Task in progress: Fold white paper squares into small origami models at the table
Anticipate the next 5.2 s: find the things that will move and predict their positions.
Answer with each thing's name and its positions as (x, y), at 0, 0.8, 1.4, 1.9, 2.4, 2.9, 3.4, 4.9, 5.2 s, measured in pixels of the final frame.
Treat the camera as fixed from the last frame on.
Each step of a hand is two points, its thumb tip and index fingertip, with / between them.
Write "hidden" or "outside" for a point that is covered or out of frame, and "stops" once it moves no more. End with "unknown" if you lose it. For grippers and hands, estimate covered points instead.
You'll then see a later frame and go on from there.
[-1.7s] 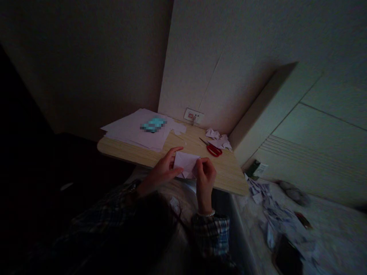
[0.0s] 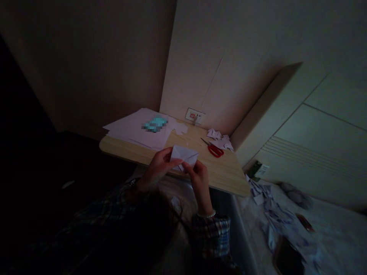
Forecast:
folded white origami paper: (185, 157) (184, 156) (184, 154) (183, 151) (182, 154) (183, 154) (185, 157) (192, 159) (191, 158)
left hand: (184, 161)/(182, 153) (185, 163)/(183, 154) (179, 153)/(177, 148) (181, 156)/(181, 153) (179, 158)/(173, 145) (181, 156)/(175, 152) (179, 156)/(183, 155) (187, 166)/(192, 157) (186, 164)/(189, 158)
right hand: (184, 162)/(183, 167) (190, 160)/(192, 167) (181, 165)/(183, 158) (185, 162)/(188, 160) (197, 161)/(198, 155) (191, 163)/(195, 153) (191, 165)/(188, 166) (200, 160)/(201, 164) (197, 160)/(199, 163)

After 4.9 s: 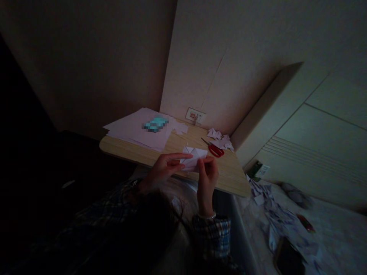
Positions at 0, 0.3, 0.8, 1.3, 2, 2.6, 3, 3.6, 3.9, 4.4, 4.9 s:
folded white origami paper: (193, 159) (191, 158) (186, 159) (184, 157) (184, 157) (188, 157) (188, 158) (186, 157) (182, 163) (181, 166) (180, 172)
left hand: (188, 166)/(193, 157) (187, 164)/(190, 158) (187, 162)/(174, 152) (186, 161)/(177, 147) (186, 160)/(177, 144) (186, 162)/(180, 148) (181, 155)/(181, 146) (181, 153)/(176, 154) (183, 156)/(182, 158) (187, 154)/(184, 155) (187, 160)/(183, 161)
right hand: (201, 160)/(201, 164) (198, 160)/(200, 163) (191, 163)/(193, 165) (187, 161)/(187, 162) (187, 162)/(188, 165) (192, 160)/(194, 165) (191, 160)/(194, 166) (188, 163)/(193, 159) (193, 161)/(190, 162) (189, 155)/(188, 158) (185, 162)/(188, 161)

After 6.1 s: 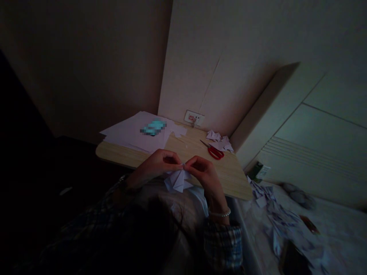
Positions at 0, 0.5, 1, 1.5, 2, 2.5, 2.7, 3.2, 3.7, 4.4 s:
folded white origami paper: (179, 180) (181, 180) (180, 173) (180, 169) (180, 166) stops
left hand: (184, 167)/(180, 168) (184, 167)/(181, 167) (187, 167)/(183, 166) (184, 163)/(181, 163) (183, 162)/(180, 160) (184, 161)/(181, 159) (184, 161)/(181, 159) (185, 159)/(180, 160) (183, 158)/(177, 160) (186, 156)/(176, 157)
right hand: (183, 167)/(187, 169) (183, 163)/(187, 166) (189, 157)/(189, 161) (184, 162)/(187, 162) (181, 166)/(183, 162) (181, 165)/(184, 168) (183, 163)/(185, 169) (182, 161)/(187, 172) (180, 164)/(183, 168) (177, 166)/(182, 168)

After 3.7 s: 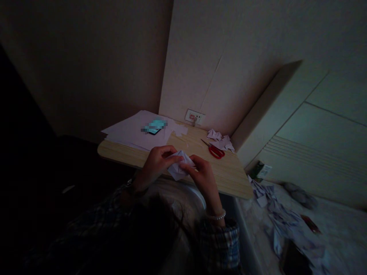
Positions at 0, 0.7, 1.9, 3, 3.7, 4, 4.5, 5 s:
folded white origami paper: (180, 165) (182, 163) (187, 155) (183, 161) (186, 154) (190, 151) (183, 149) (181, 150)
left hand: (183, 158)/(177, 160) (186, 156)/(176, 157) (187, 159)/(179, 157) (183, 157)/(176, 157) (181, 153)/(172, 142) (186, 151)/(187, 144) (179, 146)/(182, 147) (176, 144)/(180, 144)
right hand: (180, 164)/(183, 168) (178, 166)/(182, 167) (184, 158)/(186, 158) (178, 164)/(182, 166) (189, 157)/(190, 160) (194, 158)/(192, 158) (181, 163)/(178, 156) (178, 165)/(181, 155)

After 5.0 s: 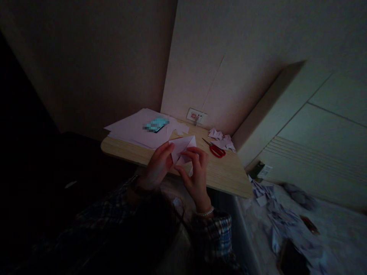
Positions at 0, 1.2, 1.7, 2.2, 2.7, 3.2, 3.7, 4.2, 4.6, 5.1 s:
folded white origami paper: (182, 149) (185, 155) (186, 157) (188, 156) (184, 158) (187, 158) (188, 163) (181, 158) (181, 166) (186, 162)
left hand: (178, 143)/(181, 143) (179, 147)/(181, 138) (187, 161)/(185, 155) (178, 147)/(185, 149) (183, 154)/(183, 150) (186, 161)/(185, 153) (182, 157)/(182, 147) (177, 151)/(177, 144) (180, 158)/(180, 150) (181, 160)/(181, 150)
right hand: (179, 164)/(182, 153) (192, 158)/(197, 151) (187, 159)/(188, 157) (195, 162)/(192, 162) (203, 159)/(200, 153) (195, 158)/(196, 159) (198, 161)/(195, 162) (189, 163)/(192, 152) (186, 161)/(185, 161) (192, 159)/(195, 154)

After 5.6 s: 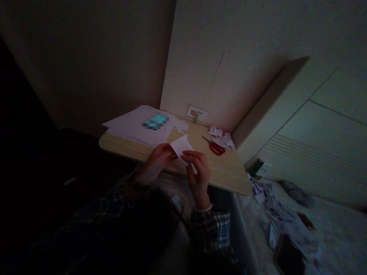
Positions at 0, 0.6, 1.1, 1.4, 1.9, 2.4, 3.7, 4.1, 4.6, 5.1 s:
folded white origami paper: (182, 148) (176, 151) (180, 160) (178, 160) (181, 165) (181, 168) (184, 167) (183, 167) (182, 164) (182, 163)
left hand: (179, 148)/(179, 147) (179, 149)/(179, 145) (184, 155)/(179, 150) (183, 153)/(181, 151) (184, 160)/(183, 154) (187, 163)/(185, 157) (189, 155)/(190, 154) (189, 154)/(188, 156) (187, 151)/(186, 153) (186, 153)/(186, 155)
right hand: (187, 163)/(180, 158) (182, 163)/(176, 155) (191, 158)/(188, 152) (192, 159)/(187, 157) (190, 163)/(185, 160) (186, 162)/(187, 165) (192, 156)/(193, 160) (191, 157)/(193, 161) (189, 156)/(194, 153) (189, 158)/(189, 161)

